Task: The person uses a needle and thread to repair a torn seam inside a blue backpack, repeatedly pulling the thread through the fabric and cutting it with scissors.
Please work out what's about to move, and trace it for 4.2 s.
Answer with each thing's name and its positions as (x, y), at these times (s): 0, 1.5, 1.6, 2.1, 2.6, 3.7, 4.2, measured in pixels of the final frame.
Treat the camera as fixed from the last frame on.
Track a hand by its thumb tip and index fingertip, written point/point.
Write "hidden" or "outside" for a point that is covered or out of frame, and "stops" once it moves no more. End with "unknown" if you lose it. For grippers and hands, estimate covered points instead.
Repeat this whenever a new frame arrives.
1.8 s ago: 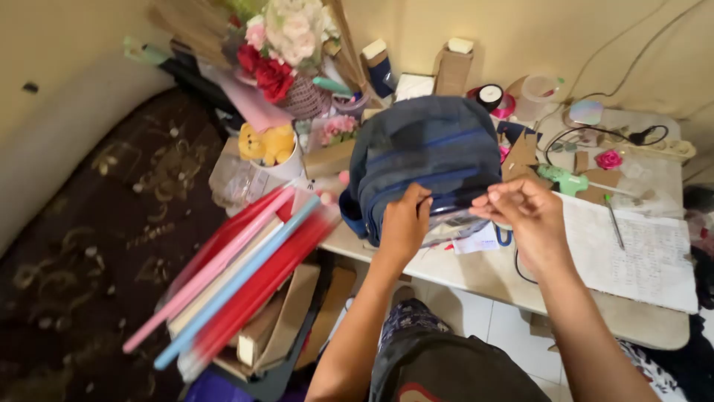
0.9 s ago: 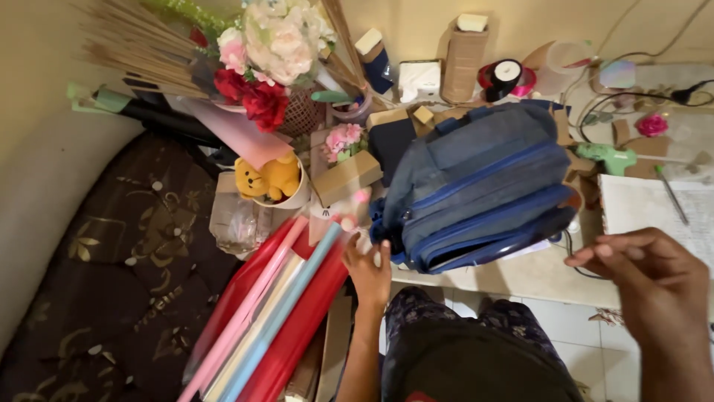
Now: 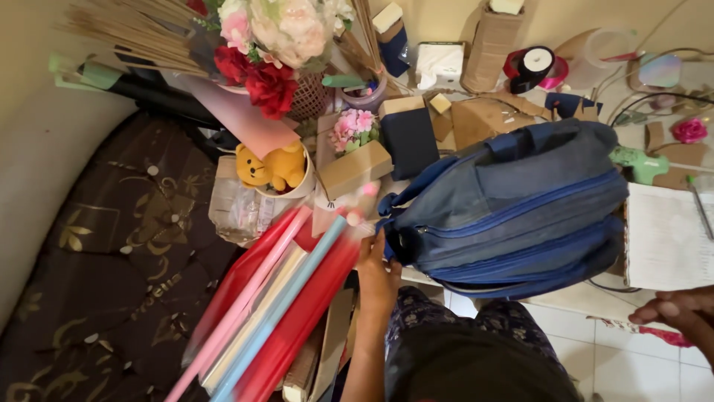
blue backpack: (508, 210) (517, 191) (518, 190) (516, 187) (514, 188) (508, 194) (506, 193)
left hand: (394, 264)/(382, 228) (534, 263)/(528, 257) (534, 263)/(529, 254) (533, 250)/(531, 245) (528, 253)/(528, 249) (532, 264)/(528, 258) (534, 263)/(530, 259)
right hand: (664, 297)/(648, 300) (542, 283)/(535, 274) (539, 278)/(533, 271) (540, 262)/(532, 260) (541, 264)/(533, 263) (544, 272)/(545, 264) (543, 264)/(560, 268)

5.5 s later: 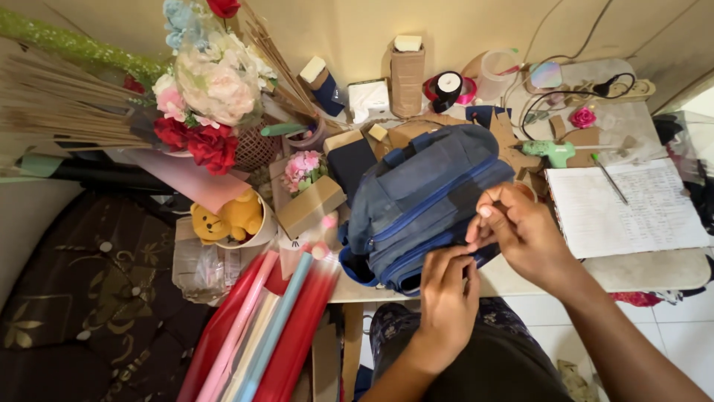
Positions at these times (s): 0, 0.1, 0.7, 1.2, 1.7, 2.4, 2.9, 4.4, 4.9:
left hand: (473, 265)/(469, 259) (474, 264)/(470, 257) (471, 256)/(469, 250) (454, 249)/(447, 245) (459, 247)/(453, 246) (462, 256)/(462, 247) (475, 274)/(476, 265) (465, 271)/(464, 269) (463, 266)/(460, 259)
right hand: (483, 211)/(480, 212) (487, 209)/(482, 208) (491, 205)/(485, 208) (501, 209)/(494, 213) (503, 266)/(495, 259) (506, 263)/(500, 257) (511, 264)/(505, 253) (516, 271)/(492, 253) (498, 259)/(489, 250)

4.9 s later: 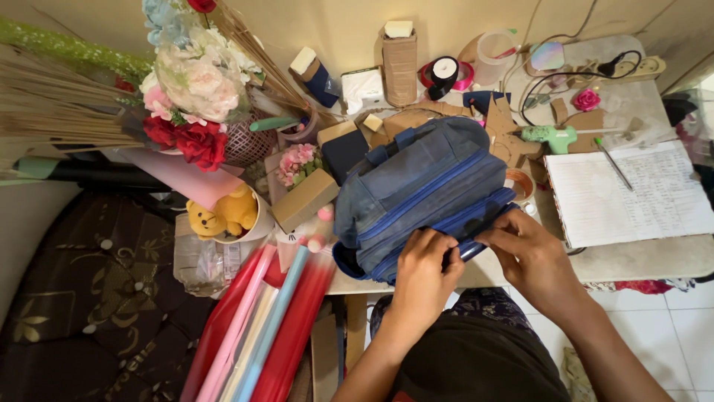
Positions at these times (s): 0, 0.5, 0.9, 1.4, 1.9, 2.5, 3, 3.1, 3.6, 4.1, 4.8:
left hand: (454, 252)/(451, 245) (456, 251)/(454, 245) (456, 253)/(455, 244) (457, 253)/(455, 245) (457, 250)/(455, 242) (454, 248)/(459, 241) (455, 248)/(458, 243) (454, 246)/(457, 241) (461, 255)/(461, 248) (464, 264)/(454, 260) (465, 270)/(461, 267)
right hand: (490, 243)/(480, 235) (486, 243)/(477, 234) (488, 245)/(478, 235) (489, 245)/(480, 235) (488, 244)/(478, 234) (482, 237)/(477, 230) (498, 243)/(485, 233) (492, 248)/(485, 236) (497, 241)/(490, 231) (503, 249)/(484, 234) (511, 251)/(487, 241)

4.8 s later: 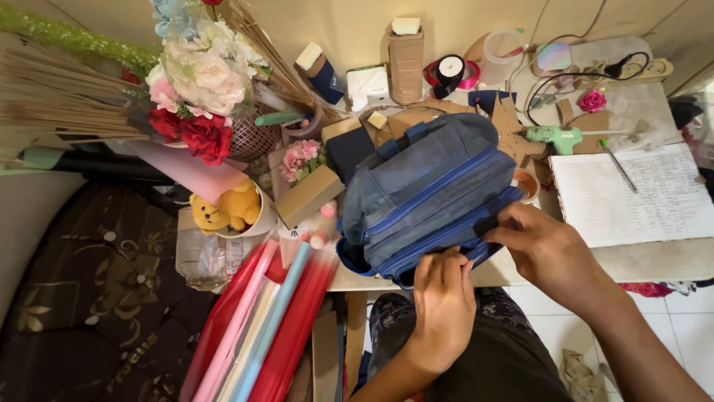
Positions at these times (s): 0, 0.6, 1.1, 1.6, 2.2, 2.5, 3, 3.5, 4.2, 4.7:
sewing needle with thread: hidden (474, 247) (475, 242) (476, 253) (477, 266) (487, 251) (501, 242) hidden hidden hidden
left hand: (468, 265)/(463, 262) (461, 254)/(460, 247) (465, 251)/(461, 252) (460, 253)/(453, 249) (453, 268)/(452, 259) (462, 267)/(459, 263) (473, 263)/(467, 248) (474, 263)/(469, 251) stops
right hand: (514, 247)/(490, 237) (510, 253)/(480, 240) (487, 247)/(479, 234) (473, 254)/(466, 241) (486, 271)/(485, 263) (495, 255)/(496, 246) (506, 244)/(507, 239) (510, 241)/(496, 230) (528, 256)/(503, 237) (522, 250)/(494, 238)

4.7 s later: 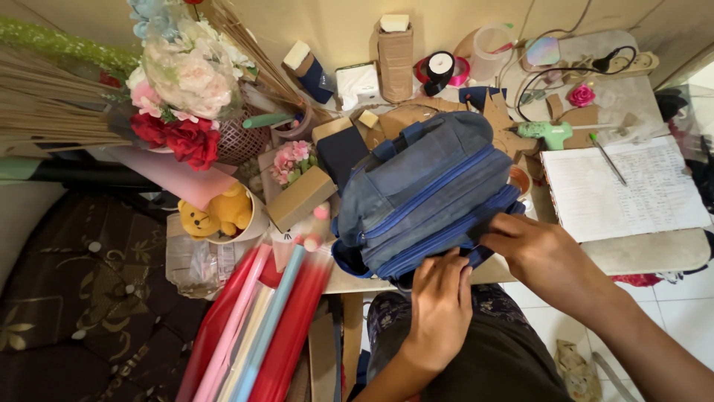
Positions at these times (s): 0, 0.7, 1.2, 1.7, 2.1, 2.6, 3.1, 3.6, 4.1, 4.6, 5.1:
left hand: (468, 270)/(464, 260) (469, 270)/(466, 263) (465, 272)/(462, 263) (464, 272)/(462, 263) (465, 274)/(463, 264) (466, 272)/(464, 263) (464, 262)/(460, 255) (464, 254)/(461, 249) (436, 285)/(448, 267) (458, 270)/(473, 251) (468, 258)/(463, 250)
right hand: (514, 253)/(486, 242) (523, 259)/(493, 245) (510, 247)/(488, 241) (513, 244)/(488, 239) (519, 252)/(493, 244) (514, 257)/(484, 247) (492, 249)/(476, 242) (483, 256)/(473, 246) (474, 283)/(469, 276) (482, 285)/(482, 279) (502, 240)/(498, 232)

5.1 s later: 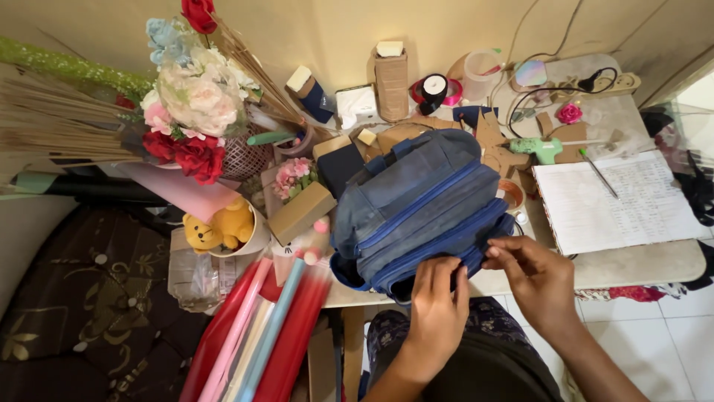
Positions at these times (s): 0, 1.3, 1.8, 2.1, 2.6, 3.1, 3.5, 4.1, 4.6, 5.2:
left hand: (463, 270)/(458, 262) (464, 273)/(462, 266) (466, 273)/(463, 267) stops
right hand: (496, 253)/(493, 244) (503, 270)/(483, 255) (511, 267)/(490, 256) (518, 264)/(491, 252) (511, 269)/(491, 259) (522, 271)/(486, 257) (525, 266)/(488, 256) (517, 260)/(482, 254) (525, 260)/(484, 251) (524, 261)/(485, 251)

